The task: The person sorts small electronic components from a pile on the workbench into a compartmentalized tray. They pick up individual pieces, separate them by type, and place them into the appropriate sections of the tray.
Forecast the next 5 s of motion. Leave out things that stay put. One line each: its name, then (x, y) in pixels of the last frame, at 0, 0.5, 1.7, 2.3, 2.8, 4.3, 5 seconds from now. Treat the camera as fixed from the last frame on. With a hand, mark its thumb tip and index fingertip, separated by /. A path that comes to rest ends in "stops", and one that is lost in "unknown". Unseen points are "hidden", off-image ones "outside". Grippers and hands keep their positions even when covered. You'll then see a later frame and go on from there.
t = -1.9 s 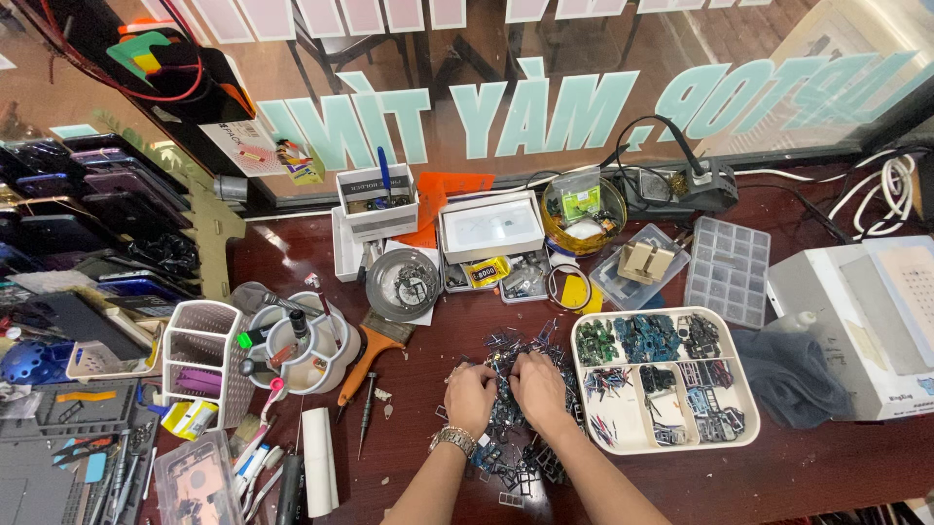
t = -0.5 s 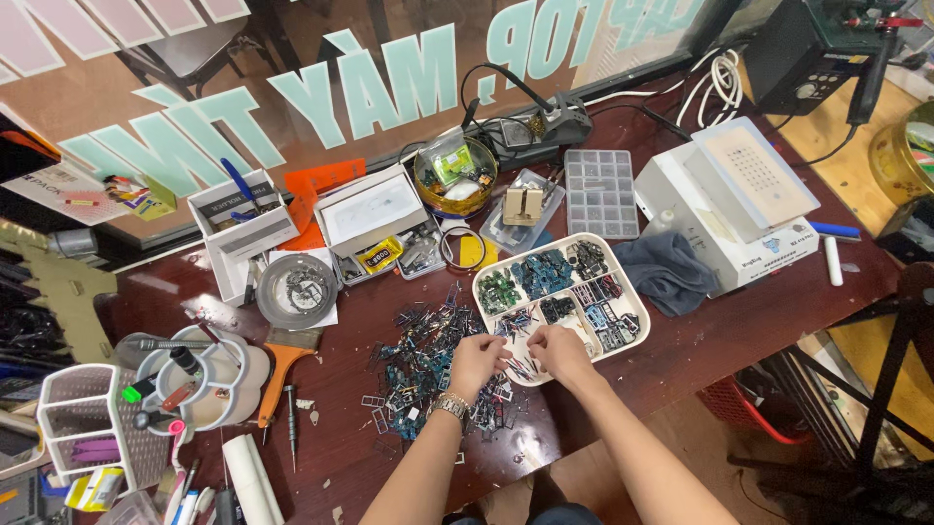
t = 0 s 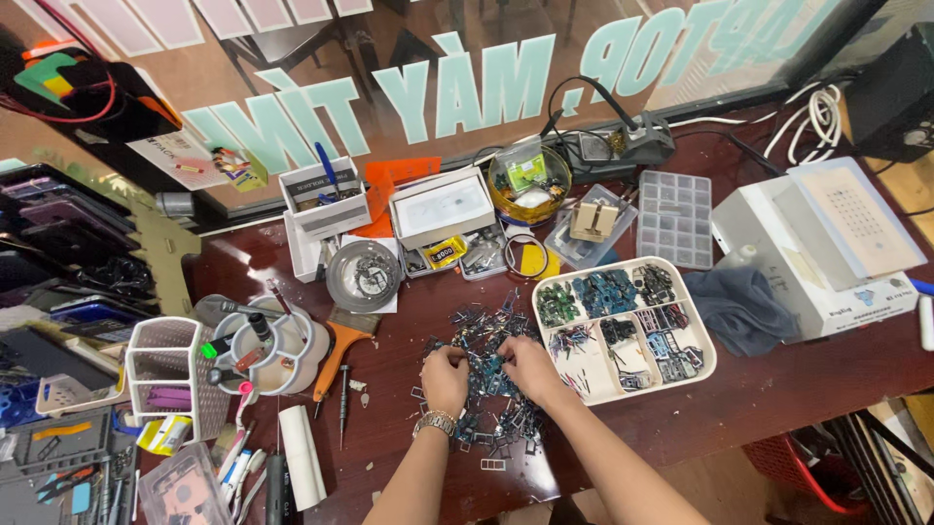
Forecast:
small thin components: hidden hidden hidden (465, 347) (469, 352) (582, 329) hidden
left hand: (464, 360)/(461, 356) (463, 362)/(460, 355) (456, 360)/(454, 357) (457, 341)/(462, 341) (459, 348)/(463, 349) (573, 334)/(574, 338) (478, 341)/(471, 339)
right hand: (505, 366)/(502, 352) (494, 359)/(496, 345) (482, 358)/(481, 350) (477, 356)/(476, 344) (479, 353)/(484, 351) (596, 329)/(591, 322) (527, 338)/(524, 335)

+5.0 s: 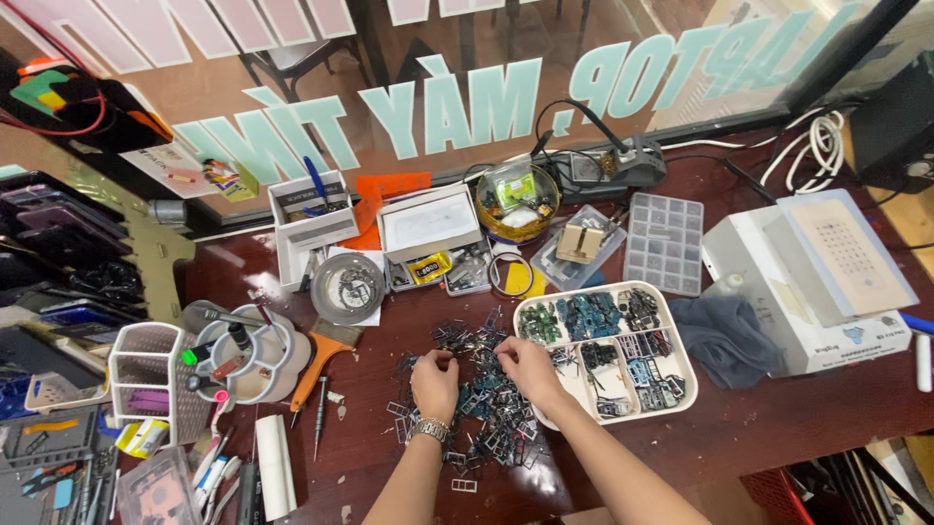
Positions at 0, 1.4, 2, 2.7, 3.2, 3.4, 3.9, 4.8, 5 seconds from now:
small thin components: hidden (445, 343) (467, 366) (561, 381) hidden hidden hidden hidden hidden
left hand: (453, 359)/(447, 356) (437, 347)/(437, 343) (470, 365)/(463, 356) (553, 386)/(555, 376) (482, 348)/(480, 344) (446, 355)/(443, 350) (458, 364)/(455, 352) (469, 346)/(472, 342) (478, 351)/(484, 349)
right hand: (503, 359)/(501, 354) (452, 352)/(459, 339) (494, 356)/(496, 344) (570, 397)/(575, 395) (549, 365)/(553, 370) (492, 373)/(494, 368) (470, 364)/(484, 354) (482, 358)/(480, 361) (492, 356)/(493, 359)

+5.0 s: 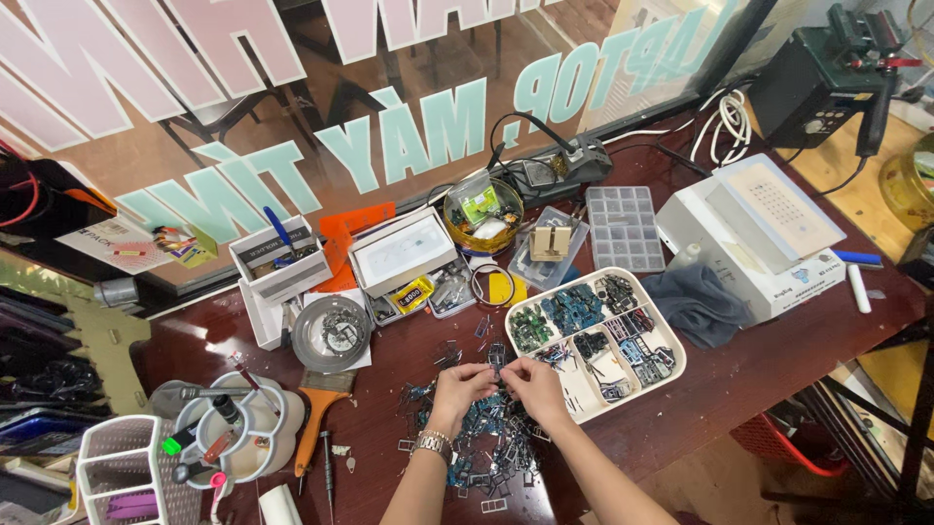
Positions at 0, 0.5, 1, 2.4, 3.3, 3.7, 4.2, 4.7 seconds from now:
small SIM card tray: (496, 375) (549, 357) (629, 350) (670, 334) hidden hidden hidden hidden
left hand: (489, 371)/(494, 368) (544, 364)/(544, 362) (621, 350)/(619, 346) (667, 349)/(664, 338) (625, 335)/(627, 329) (517, 365)/(514, 361) (499, 424)/(483, 412) (487, 396)/(482, 392)
right hand: (504, 373)/(505, 376) (560, 357)/(556, 345) (636, 357)/(631, 349) (682, 326)/(677, 320) (639, 329)/(641, 326) (557, 371)/(556, 365) (518, 408)/(506, 394) (499, 407)/(502, 388)

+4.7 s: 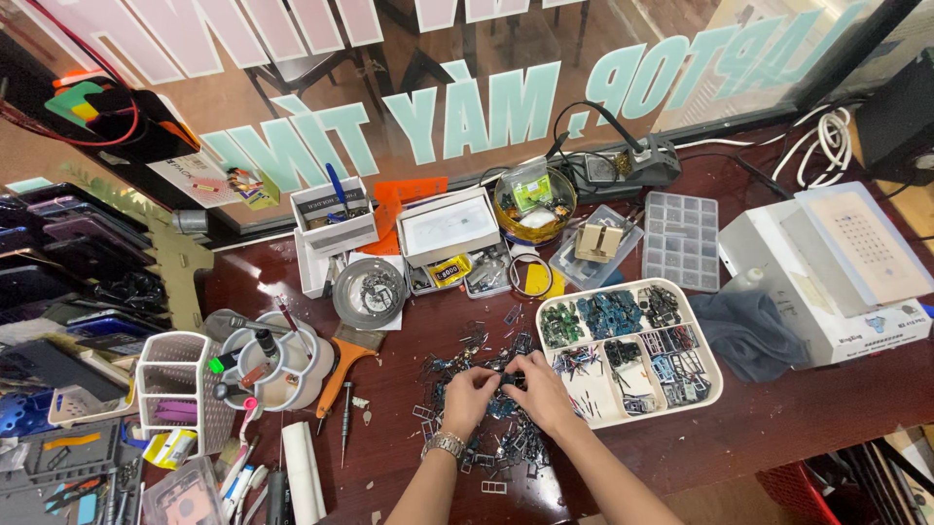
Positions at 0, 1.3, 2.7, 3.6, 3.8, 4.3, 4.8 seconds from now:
small blue circuit board: (509, 379) (611, 318) hidden hidden hidden hidden hidden
small blue circuit board: hidden hidden hidden (491, 383) (499, 377) (570, 343) (622, 318)
left hand: (497, 378)/(493, 374) (602, 327)/(600, 316) (483, 377)/(482, 370) (485, 380)/(488, 375) (489, 372)/(491, 367) (557, 349)/(556, 336) (595, 341)/(603, 324)
right hand: (506, 391)/(512, 373) (622, 321)/(627, 314) (524, 389)/(518, 378) (503, 388)/(501, 384) (511, 373)/(505, 373) (580, 344)/(582, 343) (622, 321)/(629, 311)

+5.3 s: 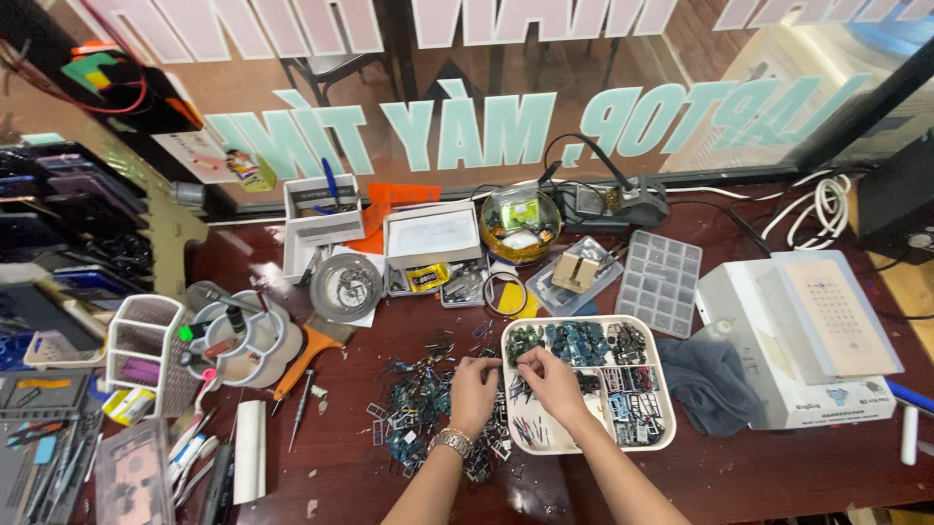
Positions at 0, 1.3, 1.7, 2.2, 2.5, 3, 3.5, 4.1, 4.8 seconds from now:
small blue circuit board: hidden (452, 393) (488, 385) (569, 368) (587, 350) hidden hidden hidden hidden
left hand: (494, 372)/(495, 365) (442, 388)/(447, 382) (482, 387)/(485, 381) (551, 373)/(552, 363) (559, 372)/(570, 351) (537, 372)/(543, 353) (419, 388)/(421, 380) (391, 402)/(391, 394) (422, 395)/(423, 390)
right hand: (521, 370)/(523, 365) (462, 391)/(459, 387) (495, 391)/(494, 380) (581, 363)/(581, 360) (595, 350)/(601, 344) (555, 354)/(557, 350) (470, 404)/(466, 393) (449, 405)/(455, 399) (443, 409)/(449, 391)

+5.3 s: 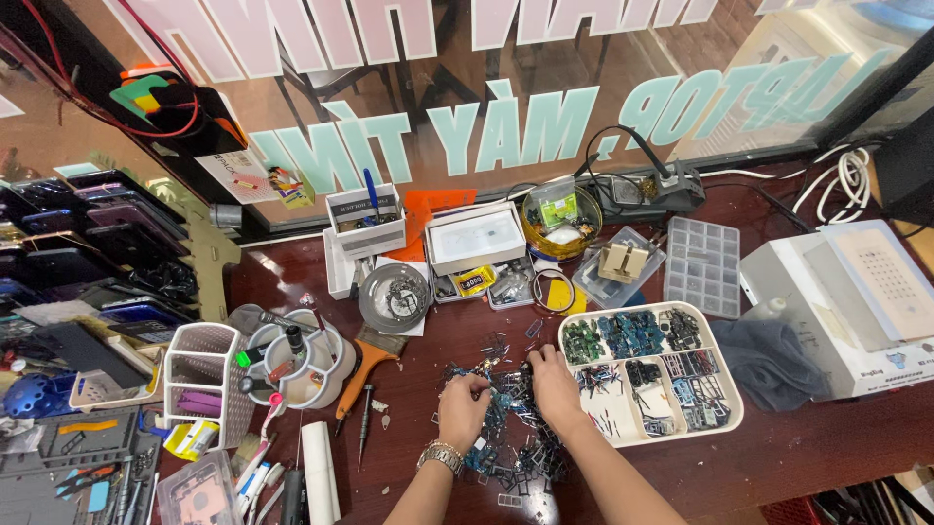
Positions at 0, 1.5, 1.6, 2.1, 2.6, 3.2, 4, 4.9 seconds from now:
pile of small electronic components: (506, 423) (506, 423) (506, 423) (506, 423) (506, 423) (506, 423) (499, 411) (491, 407)
small dark SIM card tray: hidden (629, 378) (654, 376) (691, 360) hidden hidden hidden hidden
left hand: (488, 391)/(485, 386) (629, 379)/(626, 380) (651, 377)/(649, 375) (684, 369)/(685, 364) (613, 360)/(614, 356) (515, 392)/(509, 387) (567, 415)/(565, 373) (480, 403)/(490, 376)
right hand: (540, 375)/(532, 357) (638, 384)/(636, 381) (660, 377)/(658, 375) (696, 359)/(696, 358) (627, 363)/(625, 358) (552, 428)/(562, 387) (575, 406)/(584, 385) (504, 425)/(515, 377)

